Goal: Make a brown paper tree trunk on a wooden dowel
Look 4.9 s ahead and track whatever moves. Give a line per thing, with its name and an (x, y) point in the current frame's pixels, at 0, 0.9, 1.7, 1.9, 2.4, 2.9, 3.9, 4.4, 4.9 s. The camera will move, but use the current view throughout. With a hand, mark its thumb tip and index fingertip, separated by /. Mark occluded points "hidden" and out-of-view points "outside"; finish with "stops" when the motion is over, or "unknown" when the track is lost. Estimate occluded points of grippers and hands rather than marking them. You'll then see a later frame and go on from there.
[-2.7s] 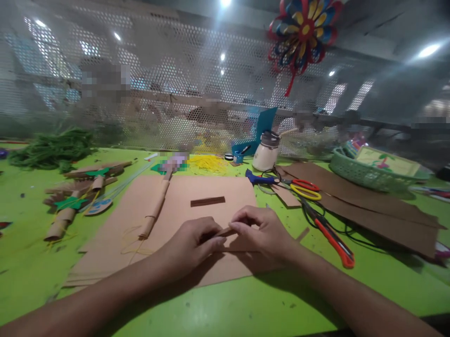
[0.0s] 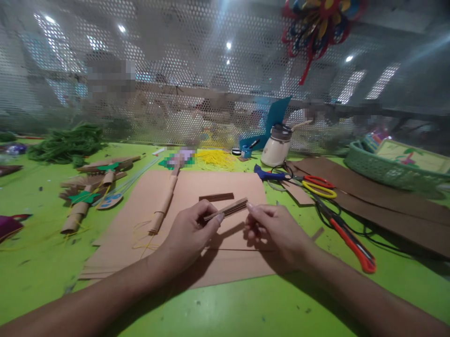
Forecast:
pleated brown paper strip: (225, 211) (236, 235) (235, 225) (239, 220) (236, 216) (236, 218) (237, 218) (232, 210) (233, 211)
left hand: (227, 219)/(219, 226) (229, 227)/(233, 223) (227, 228)/(232, 226) (224, 229)/(228, 227) (223, 224)/(222, 227) (227, 241)/(225, 234) (230, 223)/(223, 240) (223, 212)/(219, 228) unknown
right hand: (244, 204)/(246, 225) (235, 240)/(248, 259) (245, 228)/(243, 238) (247, 224)/(240, 222) (252, 211)/(245, 206) (251, 214)/(248, 207) (247, 225)/(242, 205) (246, 218)/(244, 209) (244, 215)/(249, 227)

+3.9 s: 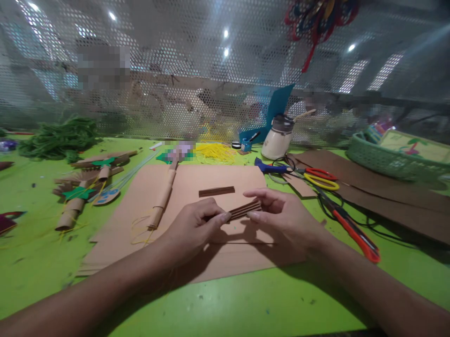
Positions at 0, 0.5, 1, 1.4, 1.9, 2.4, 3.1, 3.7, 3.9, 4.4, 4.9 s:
pleated brown paper strip: (238, 212) (232, 203) (234, 204) (233, 204) (233, 204) (233, 205) (237, 208) (237, 211) (238, 207) (237, 202) (237, 201)
left hand: (230, 216)/(224, 234) (224, 205)/(220, 222) unknown
right hand: (249, 218)/(243, 199) (248, 211)/(245, 202) (245, 209)/(251, 220) (244, 208)/(250, 221) (247, 207)/(248, 218) (246, 207)/(249, 221) (257, 190)/(250, 207) (251, 202)/(252, 213) (254, 199)/(254, 209) (255, 196)/(255, 207) (252, 203)/(251, 206)

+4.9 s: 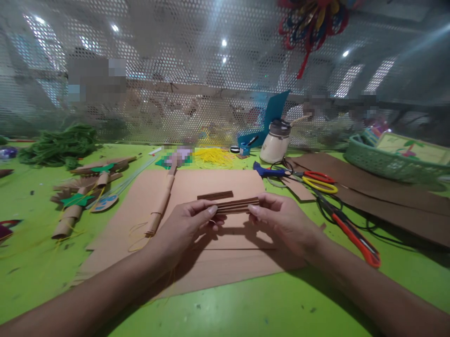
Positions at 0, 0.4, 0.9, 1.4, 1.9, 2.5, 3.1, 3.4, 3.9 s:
pleated brown paper strip: (236, 206) (240, 217) (235, 216) (234, 211) (231, 212) (238, 224) (242, 233) (236, 229) (232, 213)
left hand: (221, 209)/(222, 214) (236, 232)/(235, 241) (234, 225)/(234, 242) (230, 220)/(232, 234) (226, 214)/(226, 228) (236, 228)/(233, 238) (241, 243)/(234, 256) (240, 229)/(238, 240) (232, 215)/(233, 225)
right hand: (250, 208)/(249, 211) (246, 213)/(250, 218) (242, 216)/(243, 222) (243, 214)/(246, 224) (244, 217)/(248, 227) (246, 211)/(245, 216) (244, 212)/(248, 217) (240, 212)/(241, 212) (235, 222)/(235, 226)

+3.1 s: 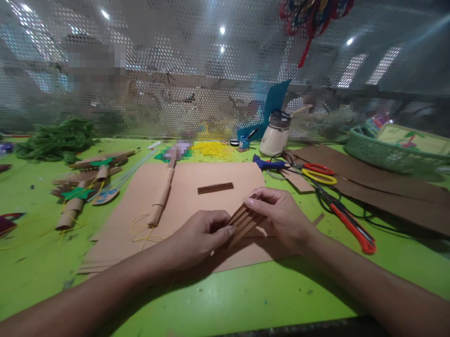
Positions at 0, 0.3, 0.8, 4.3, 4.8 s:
pleated brown paper strip: (241, 223) (236, 218) (231, 204) (212, 194) (203, 154)
scissors with red and yellow handles: (312, 172) (312, 172) (312, 172) (355, 148) (289, 186)
left hand: (241, 232)/(233, 244) (239, 218)/(238, 229) (231, 205)/(233, 215) (208, 188)/(210, 204) (197, 149)/(193, 176)
right hand: (244, 202)/(247, 207) (240, 202)/(240, 203) (234, 212)/(234, 216) (336, 151)/(331, 144) (278, 182)/(266, 188)

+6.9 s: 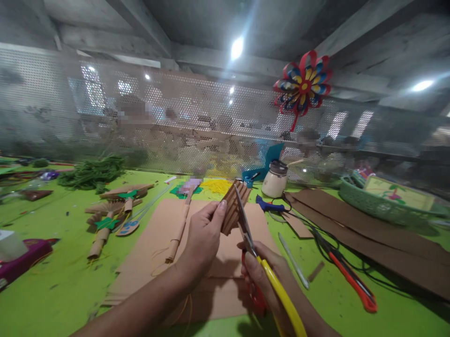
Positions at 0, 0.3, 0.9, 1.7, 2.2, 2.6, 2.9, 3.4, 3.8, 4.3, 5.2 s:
pleated brown paper strip: (234, 206) (233, 206) (232, 207) (231, 206) (235, 213) (238, 218) (238, 218) (239, 219) (238, 219) stops
left hand: (228, 203)/(232, 221) (228, 204)/(233, 219) (228, 202)/(234, 218) (227, 203)/(235, 218) (230, 208)/(237, 222) (236, 213)/(239, 229) (236, 213)/(238, 230) (235, 214)/(239, 232) (238, 214)/(243, 232) (239, 213)/(243, 233) (236, 215)/(239, 234)
right hand: (244, 252)/(237, 251) (245, 251)/(237, 253) (246, 252)/(238, 256) (247, 254)/(241, 264) (247, 252)/(239, 257) (251, 250)/(241, 254) (251, 250)/(242, 256) (251, 248)/(242, 259) (251, 246)/(242, 261) (251, 248)/(246, 267) (251, 249)/(244, 259)

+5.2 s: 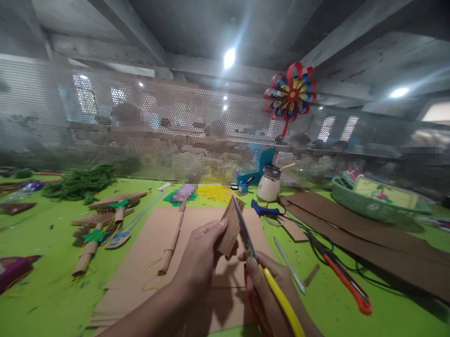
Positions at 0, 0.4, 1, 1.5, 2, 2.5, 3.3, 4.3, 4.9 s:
pleated brown paper strip: (229, 228) (229, 231) (237, 268) (230, 275) stops
narrow folded brown paper strip: hidden hidden (225, 235) (225, 235) (225, 235) (220, 235) (228, 228) (241, 239) (239, 234)
scissors with red and yellow handles: (255, 262) (268, 253) (285, 237) (310, 213) (332, 228) (332, 231) (333, 239) stops
left hand: (230, 222)/(234, 241) (231, 223)/(234, 241) (234, 262)/(241, 262) (223, 259)/(227, 268) (225, 244)/(225, 251) (209, 231)/(210, 235) (209, 235)/(211, 237) (240, 241)/(239, 248) (239, 239)/(238, 247)
right hand: (246, 256)/(240, 267) (253, 243)/(255, 261) (284, 234)/(281, 224) (308, 212)/(306, 203) (331, 227)/(333, 226) unknown

